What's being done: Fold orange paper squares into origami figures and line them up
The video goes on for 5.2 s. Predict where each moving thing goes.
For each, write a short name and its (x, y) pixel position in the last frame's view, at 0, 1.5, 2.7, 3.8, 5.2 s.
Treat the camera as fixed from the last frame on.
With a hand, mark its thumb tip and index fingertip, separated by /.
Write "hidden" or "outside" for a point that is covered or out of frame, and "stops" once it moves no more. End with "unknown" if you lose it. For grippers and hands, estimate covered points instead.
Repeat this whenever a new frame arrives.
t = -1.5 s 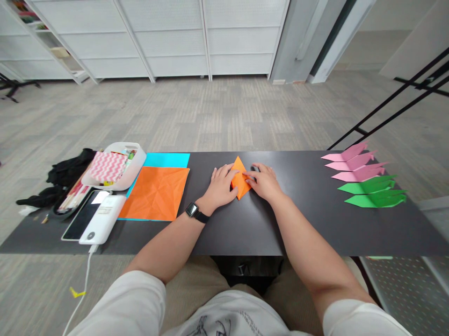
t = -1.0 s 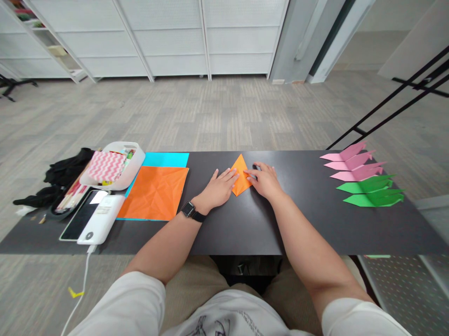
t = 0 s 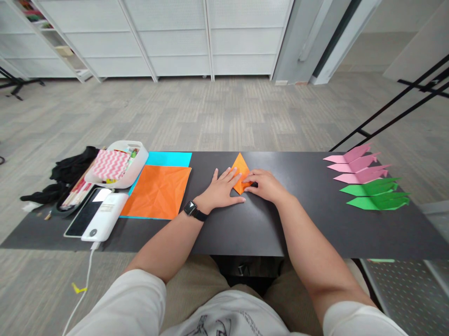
folded orange origami paper: (241, 174) (239, 173) (242, 180) (242, 187) (233, 176)
left hand: (244, 200)/(243, 175) (239, 191)/(240, 181) (239, 183)/(240, 181) (237, 179)/(232, 186) (229, 178)/(228, 169)
right hand: (246, 189)/(241, 184) (246, 184)/(245, 186) (251, 181)/(241, 177) (248, 179)/(243, 184) (244, 188)/(238, 189)

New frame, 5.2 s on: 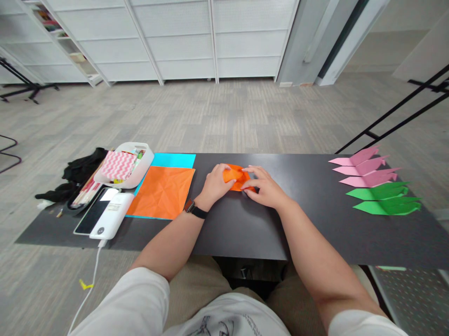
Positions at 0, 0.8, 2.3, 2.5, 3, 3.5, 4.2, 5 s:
left hand: (233, 180)/(231, 171) (233, 185)/(242, 183) (234, 183)/(234, 185) (235, 183)/(233, 184) (237, 185)/(231, 184) (237, 184)/(232, 181) stops
right hand: (247, 190)/(241, 191) (256, 180)/(251, 180) (258, 175)/(257, 176) (258, 176)/(257, 176) (254, 177)/(254, 178) (257, 172)/(258, 169) (245, 180)/(266, 159) (262, 173)/(280, 157)

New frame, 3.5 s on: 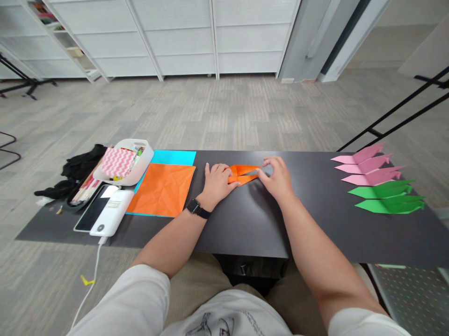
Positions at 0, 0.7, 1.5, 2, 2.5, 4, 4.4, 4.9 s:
left hand: (237, 182)/(233, 178) (238, 183)/(233, 176) (238, 183)/(232, 177) (238, 182)/(232, 176) (233, 179)/(228, 169) (208, 170)/(213, 155) (245, 188)/(254, 185) (243, 191)/(247, 185)
right hand: (259, 170)/(259, 166) (246, 178)/(267, 156) (263, 171)/(282, 155) (249, 176)/(268, 156) (251, 176)/(270, 157) (252, 176)/(269, 159) (252, 176)/(269, 159) (256, 175)/(272, 158)

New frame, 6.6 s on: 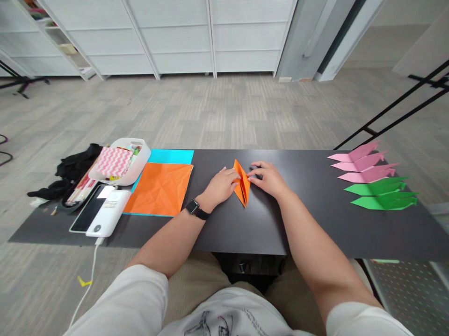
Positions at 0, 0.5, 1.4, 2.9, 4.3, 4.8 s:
left hand: (236, 183)/(242, 182) (235, 181)/(240, 177) (233, 178)/(240, 177) (243, 194)/(248, 185) (244, 198)/(248, 189) (243, 198)/(249, 189)
right hand: (249, 179)/(246, 177) (247, 180)/(244, 177) (245, 181)/(247, 162) (249, 181)/(258, 161) (252, 165)/(265, 157) (248, 166)/(261, 155)

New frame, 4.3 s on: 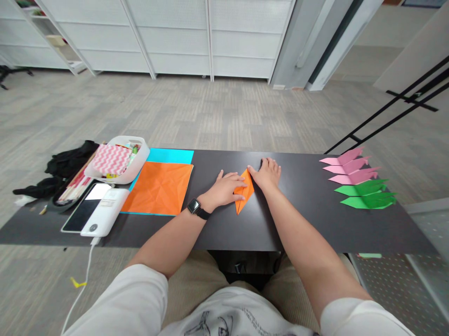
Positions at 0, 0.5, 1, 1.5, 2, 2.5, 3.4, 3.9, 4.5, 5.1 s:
folded orange origami paper: (244, 189) (243, 190) (244, 184) (241, 182) (241, 180) (241, 180) (242, 176) (241, 172) (241, 168) (243, 169)
left hand: (244, 198)/(247, 189) (243, 197)/(248, 189) (243, 190)/(247, 182) (241, 186)/(245, 175) unknown
right hand: (251, 166)/(263, 159) (248, 167)/(259, 157) (249, 168)/(252, 161) (246, 184)/(250, 164) (240, 200)/(243, 168) (249, 176)/(245, 166) (248, 171)/(245, 169) (248, 170)/(246, 169) (248, 172)/(246, 171) (251, 171)/(247, 173)

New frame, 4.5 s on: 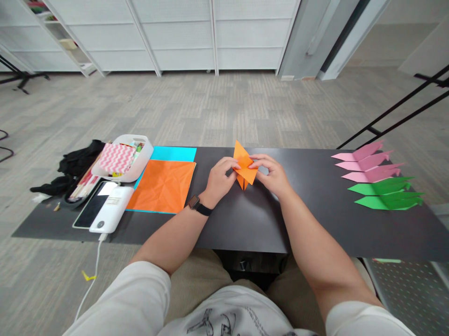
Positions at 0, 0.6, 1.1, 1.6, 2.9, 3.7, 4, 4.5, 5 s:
folded orange origami paper: (244, 166) (246, 166) (248, 165) (249, 164) (250, 182) (245, 178) stops
left hand: (235, 170)/(240, 170) (233, 170)/(239, 173) (243, 168)/(238, 171) (241, 168)/(234, 153) (247, 191)/(250, 181) (241, 181)/(241, 182) stops
right hand: (252, 169)/(249, 169) (254, 169)/(250, 171) (255, 164)/(257, 152) (254, 164)/(255, 164) (253, 176)/(248, 172) (249, 180)/(247, 183) stops

